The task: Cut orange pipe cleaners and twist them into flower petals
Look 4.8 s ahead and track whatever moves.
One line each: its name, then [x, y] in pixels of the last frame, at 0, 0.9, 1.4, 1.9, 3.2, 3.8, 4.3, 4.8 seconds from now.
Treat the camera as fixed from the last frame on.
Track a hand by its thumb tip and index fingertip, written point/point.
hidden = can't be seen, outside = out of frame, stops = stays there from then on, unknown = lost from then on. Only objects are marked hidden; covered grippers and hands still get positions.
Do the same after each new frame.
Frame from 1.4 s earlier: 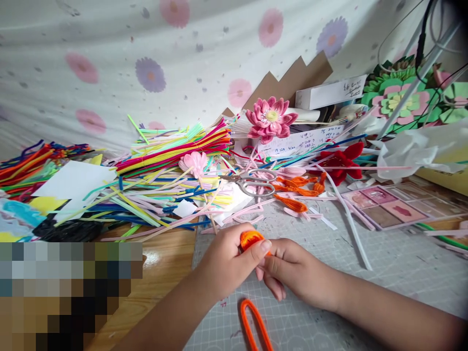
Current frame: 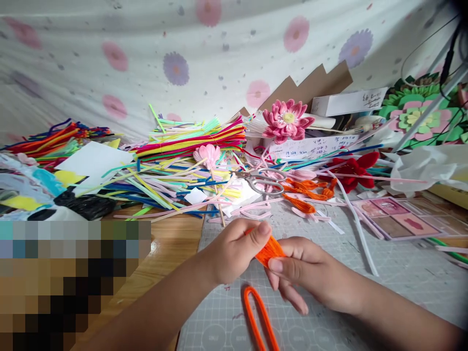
orange pipe cleaner petal: [269, 252] [312, 191] stops
bent orange pipe cleaner: [258, 316] [261, 308] [261, 224] [258, 213] [268, 232] [267, 240] [268, 236] [264, 230]
left hand: [273, 226]/[259, 259] [263, 325]/[260, 306] [267, 230]/[258, 234] [257, 209]/[255, 215] [262, 232]/[263, 240] [258, 242]/[260, 247] [261, 240]/[261, 241] [252, 234]/[258, 236]
right hand: [266, 261]/[272, 289] [326, 180]/[323, 170] [293, 204]/[284, 191] [276, 212]/[276, 218] [268, 233]/[261, 230] [268, 237]/[285, 252] [271, 234]/[284, 248] [278, 227]/[281, 239]

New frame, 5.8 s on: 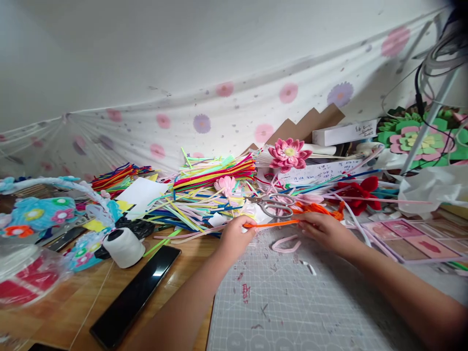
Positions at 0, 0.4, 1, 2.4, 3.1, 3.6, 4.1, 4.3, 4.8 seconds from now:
bent orange pipe cleaner: [272, 224] [275, 221] [275, 235] [292, 227] [290, 230] [291, 233] [281, 227] [283, 233] [283, 241]
left hand: [254, 229]/[256, 226] [263, 230]/[258, 243] [280, 246]/[277, 258] [284, 264]/[269, 209] [282, 258]/[277, 219] [276, 247]/[284, 230] [273, 243]/[278, 239] stops
right hand: [299, 224]/[292, 225] [292, 234]/[287, 238] [281, 244]/[285, 246] [282, 245]/[283, 250] [282, 250]/[283, 257] [283, 246]/[284, 249] [280, 248]/[277, 223] [282, 247]/[278, 215] [283, 249]/[277, 233]

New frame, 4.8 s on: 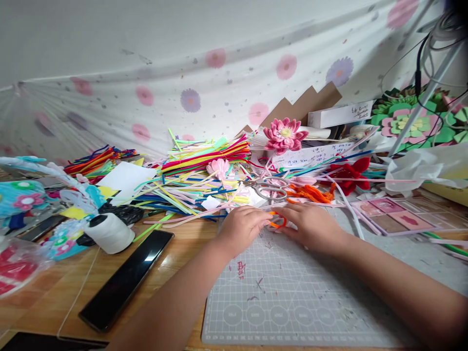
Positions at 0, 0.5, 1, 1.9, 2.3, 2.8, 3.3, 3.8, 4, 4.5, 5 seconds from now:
bent orange pipe cleaner: [278, 220] [275, 209] [271, 216] [275, 220] [279, 223] [274, 228] [276, 229] [281, 234] [280, 232] [278, 229] [282, 230]
left hand: [269, 223]/[274, 219] [251, 208]/[258, 204] [261, 215]/[262, 218] [270, 215]/[271, 219] [272, 217]/[271, 223] [269, 219]/[267, 222] [271, 221]/[270, 227] [277, 223]/[274, 230] [276, 221]/[273, 223] [271, 222]/[270, 219] [278, 222]/[275, 223]
right hand: [278, 228]/[272, 214] [284, 216]/[284, 222] [282, 220]/[276, 221] [284, 221]/[266, 210] [285, 217]/[277, 199] [285, 220]/[266, 213] [282, 220]/[270, 217] [283, 222]/[270, 220] [282, 221]/[274, 218] [278, 221]/[279, 225] [280, 218]/[280, 220]

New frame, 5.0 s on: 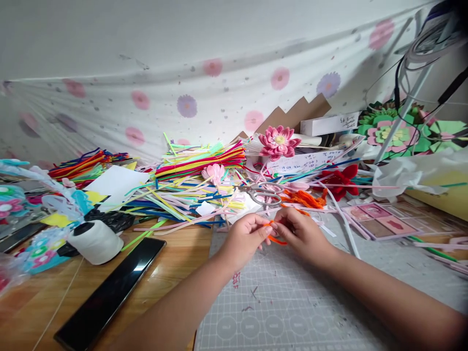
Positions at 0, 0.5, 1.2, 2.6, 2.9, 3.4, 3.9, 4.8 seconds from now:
bent orange pipe cleaner: [277, 236] [274, 238] [284, 248] [271, 237] [275, 236] [269, 233] [274, 243] [272, 245]
left hand: [273, 228]/[270, 229] [269, 228]/[270, 230] [269, 238]/[273, 244] [266, 223]/[265, 226] [265, 223]/[266, 226] [263, 220]/[263, 223] [272, 230]/[274, 231] [267, 226]/[267, 231]
right hand: [274, 224]/[275, 226] [272, 224]/[272, 228] [273, 233]/[277, 236] [275, 222]/[275, 226] [276, 221]/[273, 226] [273, 226]/[268, 228] [276, 236]/[276, 230] [273, 233]/[278, 240]

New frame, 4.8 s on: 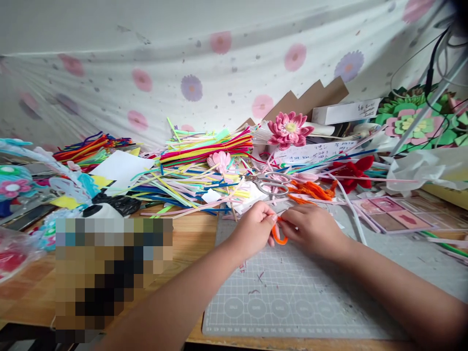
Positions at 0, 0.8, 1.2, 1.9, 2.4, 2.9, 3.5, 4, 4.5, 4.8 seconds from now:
bent orange pipe cleaner: [279, 233] [277, 233] [273, 234] [279, 231] [279, 233] [279, 221] [289, 231] [283, 218] [281, 221] [283, 226]
left hand: [275, 215]/[275, 220] [281, 214]/[276, 220] [277, 214]/[273, 221] [272, 218]/[270, 224] [273, 221]/[278, 228] [273, 212]/[276, 214] [289, 220]/[286, 235] [277, 214]/[278, 219] [276, 217]/[277, 223] [281, 220]/[281, 228]
right hand: [280, 222]/[285, 229] [285, 224]/[281, 233] [280, 229]/[276, 232] [282, 220]/[280, 229] [277, 228]/[280, 236] [282, 219]/[278, 223] [301, 229]/[286, 230] [293, 216]/[288, 220] [288, 217]/[288, 224] [289, 221]/[287, 226]

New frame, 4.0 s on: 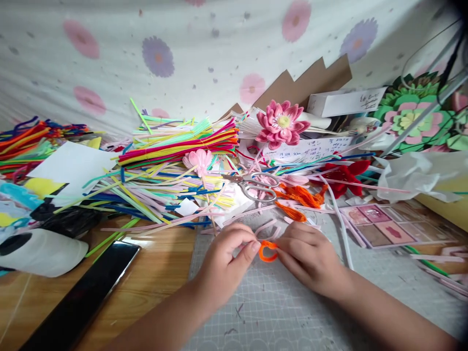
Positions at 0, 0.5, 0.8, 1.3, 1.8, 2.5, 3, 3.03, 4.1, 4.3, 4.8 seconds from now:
bent orange pipe cleaner: [268, 252] [266, 251] [267, 260] [264, 252] [259, 261] [258, 258] [253, 253] [254, 252] [264, 260] [267, 266] [263, 258]
left hand: [261, 247]/[262, 251] [260, 246]/[261, 253] [265, 254]/[265, 262] [259, 250]/[261, 254] [251, 250]/[260, 251] [244, 246]/[250, 254] [244, 242]/[249, 250] [244, 242]/[249, 250] [250, 249]/[254, 259] [254, 253]/[256, 265] [262, 249]/[266, 258]
right hand: [279, 250]/[274, 254] [274, 248]/[274, 255] [275, 254]/[272, 258] [267, 252]/[266, 258] [263, 259]/[262, 266] [261, 265]/[253, 274] [254, 251]/[255, 251] [254, 250]/[255, 251] [265, 253]/[262, 248] [270, 250]/[270, 256] [275, 242]/[275, 250]

